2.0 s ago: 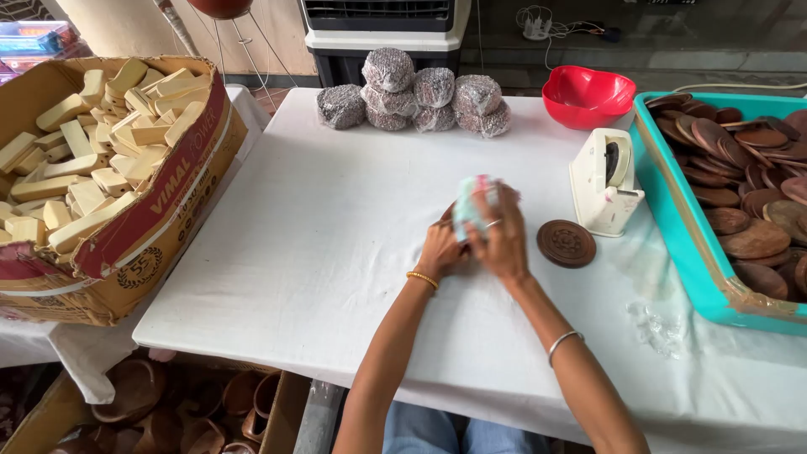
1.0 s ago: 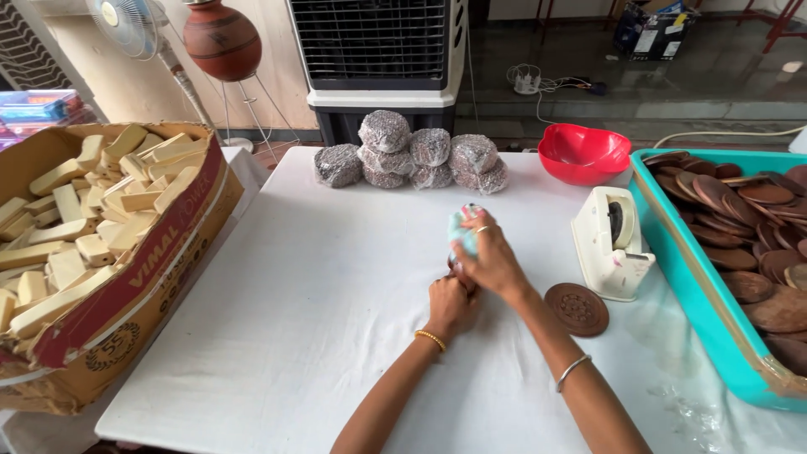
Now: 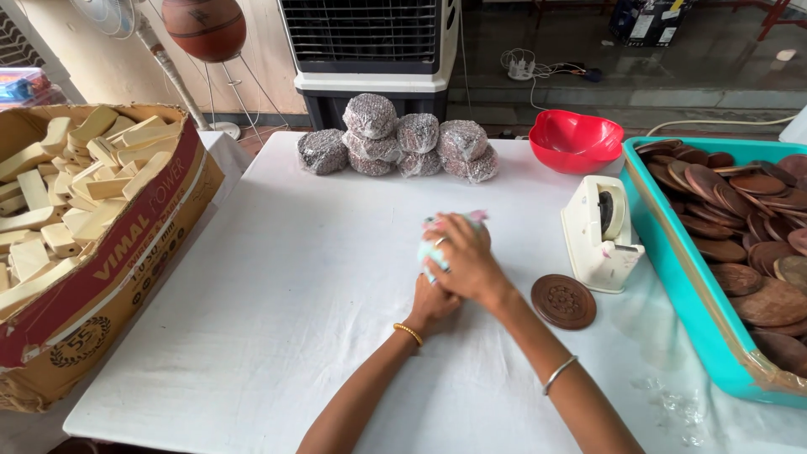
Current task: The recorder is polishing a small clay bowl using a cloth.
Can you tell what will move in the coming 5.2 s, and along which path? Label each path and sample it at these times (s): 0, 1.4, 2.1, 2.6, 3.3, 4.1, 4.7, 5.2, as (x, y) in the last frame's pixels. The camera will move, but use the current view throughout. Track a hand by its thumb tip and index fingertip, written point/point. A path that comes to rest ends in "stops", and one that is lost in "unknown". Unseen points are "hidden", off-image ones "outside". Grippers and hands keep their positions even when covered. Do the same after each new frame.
small brown clay bowl: (459, 255) (492, 282) (493, 283) (477, 257) (478, 266) (463, 259) (478, 269) (447, 257)
light blue and pink cloth: (446, 242) (512, 253) (511, 253) (454, 244) (496, 233) (484, 235) (467, 242) (463, 245)
left hand: (462, 289)/(463, 280) (484, 303)/(479, 294) (486, 304)/(480, 297) (474, 290)/(464, 281) (489, 298)/(481, 281) (483, 300)/(480, 274) (479, 311)/(483, 280) (469, 295)/(466, 271)
right hand: (427, 257)/(430, 236) (504, 234)/(498, 257) (500, 235)/(500, 256) (431, 283)/(427, 266) (513, 226)/(491, 225) (485, 244)/(483, 220) (440, 269)/(435, 240) (464, 252)/(461, 230)

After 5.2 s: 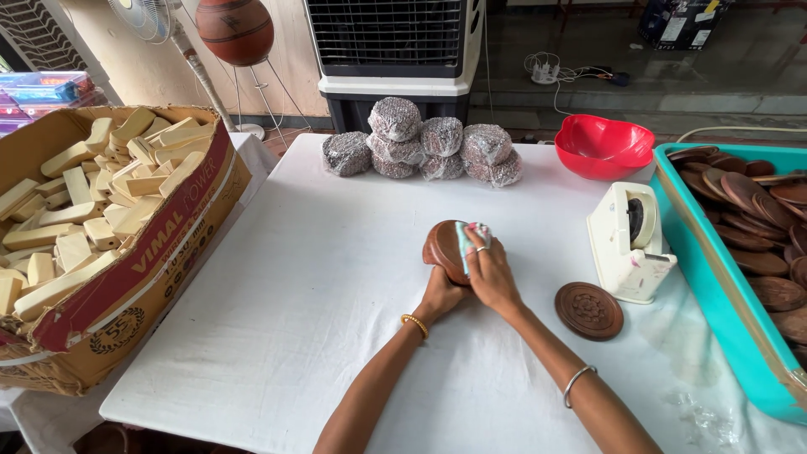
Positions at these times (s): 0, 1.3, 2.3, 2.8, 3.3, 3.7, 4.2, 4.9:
small brown clay bowl: (455, 253) (479, 255) (498, 273) (496, 279) (523, 296) (487, 263) (482, 259) (501, 270)
light blue and pink cloth: (470, 241) (516, 233) (502, 233) (498, 249) (542, 267) (482, 269) (488, 224) (512, 230)
left hand: (477, 290)/(474, 267) (497, 286)/(491, 262) (503, 303)/(488, 299) (514, 297)/(511, 262) (515, 325)/(528, 285) (500, 294)/(495, 270) (494, 281)/(476, 287) (506, 299)/(500, 260)
right hand: (471, 248)/(469, 226) (505, 222)/(507, 219) (501, 227)/(496, 225) (456, 274)/(467, 241) (552, 261)/(539, 262) (447, 302)/(448, 268) (474, 227)/(476, 220) (512, 224)/(509, 223)

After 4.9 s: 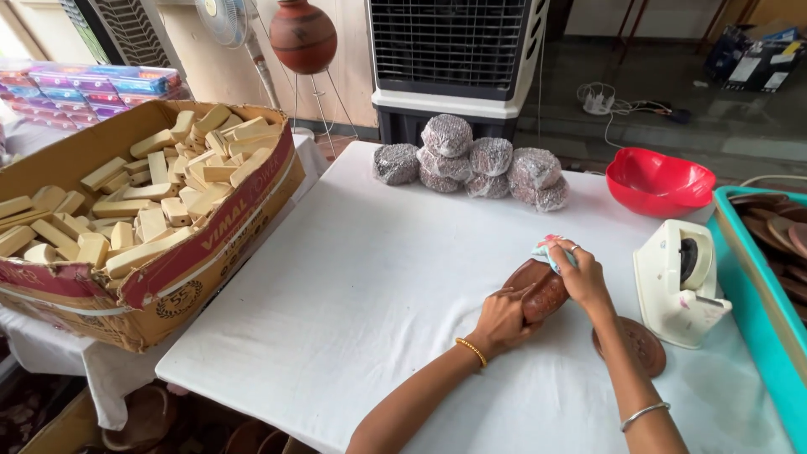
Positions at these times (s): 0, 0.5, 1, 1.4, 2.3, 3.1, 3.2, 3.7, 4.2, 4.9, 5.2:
small brown clay bowl: (536, 291) (511, 273) (544, 298) (516, 264) (510, 281) (539, 287) (534, 284) (522, 280) (511, 276) (509, 277) (518, 286)
light blue and pink cloth: (552, 252) (510, 257) (551, 263) (505, 259) (516, 253) (558, 265) (562, 270) (557, 245) (534, 256) (544, 266) (529, 261)
left hand: (538, 322)/(536, 281) (519, 304)/(514, 276) (536, 327)/(544, 294) (522, 302)/(515, 280) (522, 304)/(510, 307) (532, 312)/(533, 264) (540, 306)/(515, 244) (531, 304)/(503, 258) (527, 296)/(492, 261) (525, 296)/(493, 263) (535, 313)/(506, 259)
right hand: (553, 246)/(550, 244) (466, 294)/(468, 256) (561, 252)/(545, 248) (469, 296)/(467, 273) (514, 268)/(500, 245) (555, 249)/(551, 263) (556, 247)/(548, 261) (572, 227)/(564, 236) (525, 245)/(528, 245) (531, 257)/(537, 276) (521, 247)/(522, 253)

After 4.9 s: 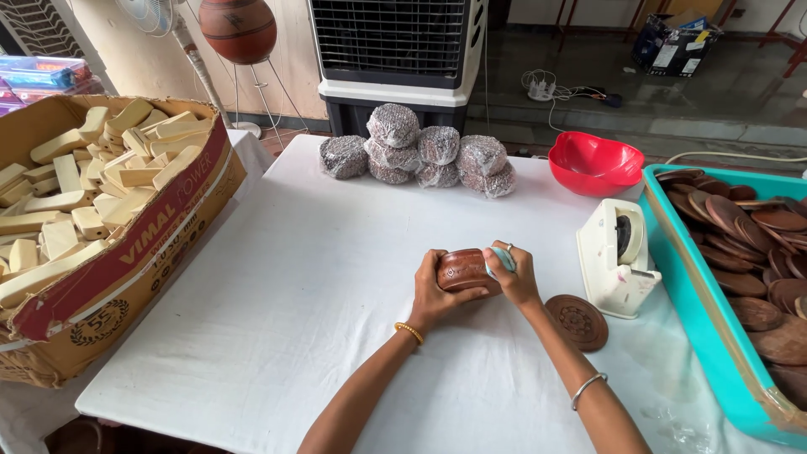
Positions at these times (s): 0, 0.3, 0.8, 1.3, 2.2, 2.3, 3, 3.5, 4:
small brown clay bowl: (468, 272) (477, 280) (461, 278) (458, 273) (482, 283) (482, 283) (491, 278) (478, 285) (495, 276)
light blue and pink cloth: (501, 259) (486, 255) (471, 268) (472, 255) (502, 253) (486, 252) (515, 259) (472, 264) (521, 269)
left hand: (484, 290)/(451, 259) (494, 307)/(463, 255) (472, 286)/(444, 267) (477, 285)/(449, 265) (485, 300)/(456, 280) (491, 300)/(458, 283) (491, 298)/(460, 284) (485, 300)/(467, 271) (489, 299)/(462, 285)
right hand: (487, 250)/(494, 268) (478, 242)/(479, 247) (458, 269)/(462, 254) (478, 263)/(472, 248) (494, 239)/(489, 255) (487, 242)/(482, 245) (520, 245)/(502, 247) (464, 259)/(470, 250) (523, 245)/(501, 248)

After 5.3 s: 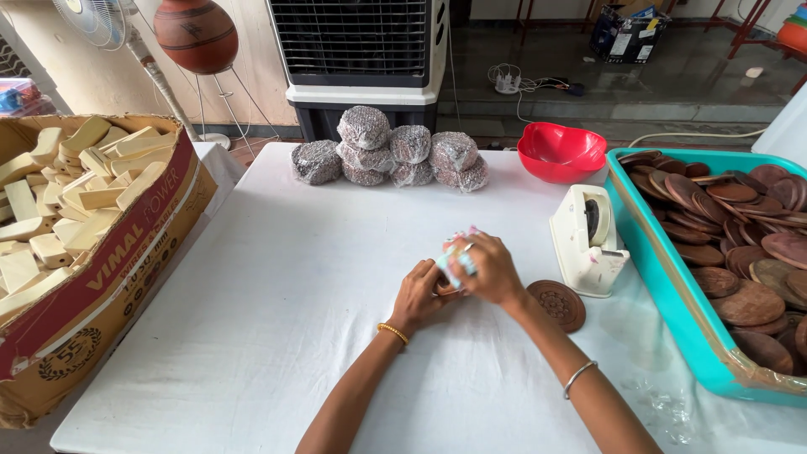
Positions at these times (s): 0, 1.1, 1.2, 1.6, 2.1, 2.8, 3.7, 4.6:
small brown clay bowl: (455, 277) (443, 258) (449, 260) (441, 254) (449, 263) (464, 268) (463, 263) (469, 267)
light blue and pink cloth: (456, 257) (466, 240) (476, 244) (472, 245) (488, 253) (508, 228) (447, 247) (482, 247)
left hand: (465, 294)/(442, 280) (462, 282)/(422, 247) (468, 287)/(427, 246) (461, 275)/(421, 247) (466, 280)/(423, 247) (470, 297)/(457, 262) (456, 282)/(451, 270) (472, 311)/(468, 300)
right hand: (450, 259)/(447, 250) (464, 252)/(484, 231) (478, 241)/(472, 231) (468, 263)/(482, 234) (491, 255)/(479, 241) (507, 234)/(523, 215) (433, 255)/(435, 243) (480, 231)/(472, 223)

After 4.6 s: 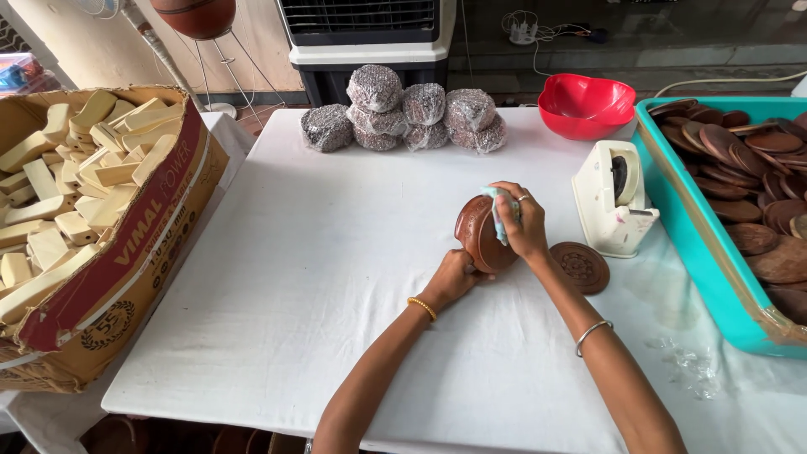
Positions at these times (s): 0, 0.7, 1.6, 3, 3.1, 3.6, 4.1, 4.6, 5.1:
small brown clay bowl: (488, 233) (478, 242) (486, 234) (467, 230) (480, 237) (494, 245) (459, 229) (487, 232) (481, 234)
light blue and pink cloth: (502, 212) (449, 233) (468, 236) (496, 217) (502, 215) (471, 232) (479, 221) (465, 230) (499, 211)
left hand: (492, 278)/(487, 267) (481, 272)/(472, 240) (478, 262)/(475, 246) (472, 266)/(468, 246) (479, 280)/(477, 259) (484, 287)/(482, 261) (462, 252)/(458, 240) (476, 274)/(477, 243) (469, 274)/(476, 265)
right hand: (500, 195)/(491, 187) (437, 243)/(431, 228) (449, 248)/(439, 225) (508, 209)/(492, 194) (506, 205)/(494, 199) (452, 253)/(443, 237) (479, 244)/(470, 214) (452, 258)/(441, 233) (507, 206)/(501, 189)

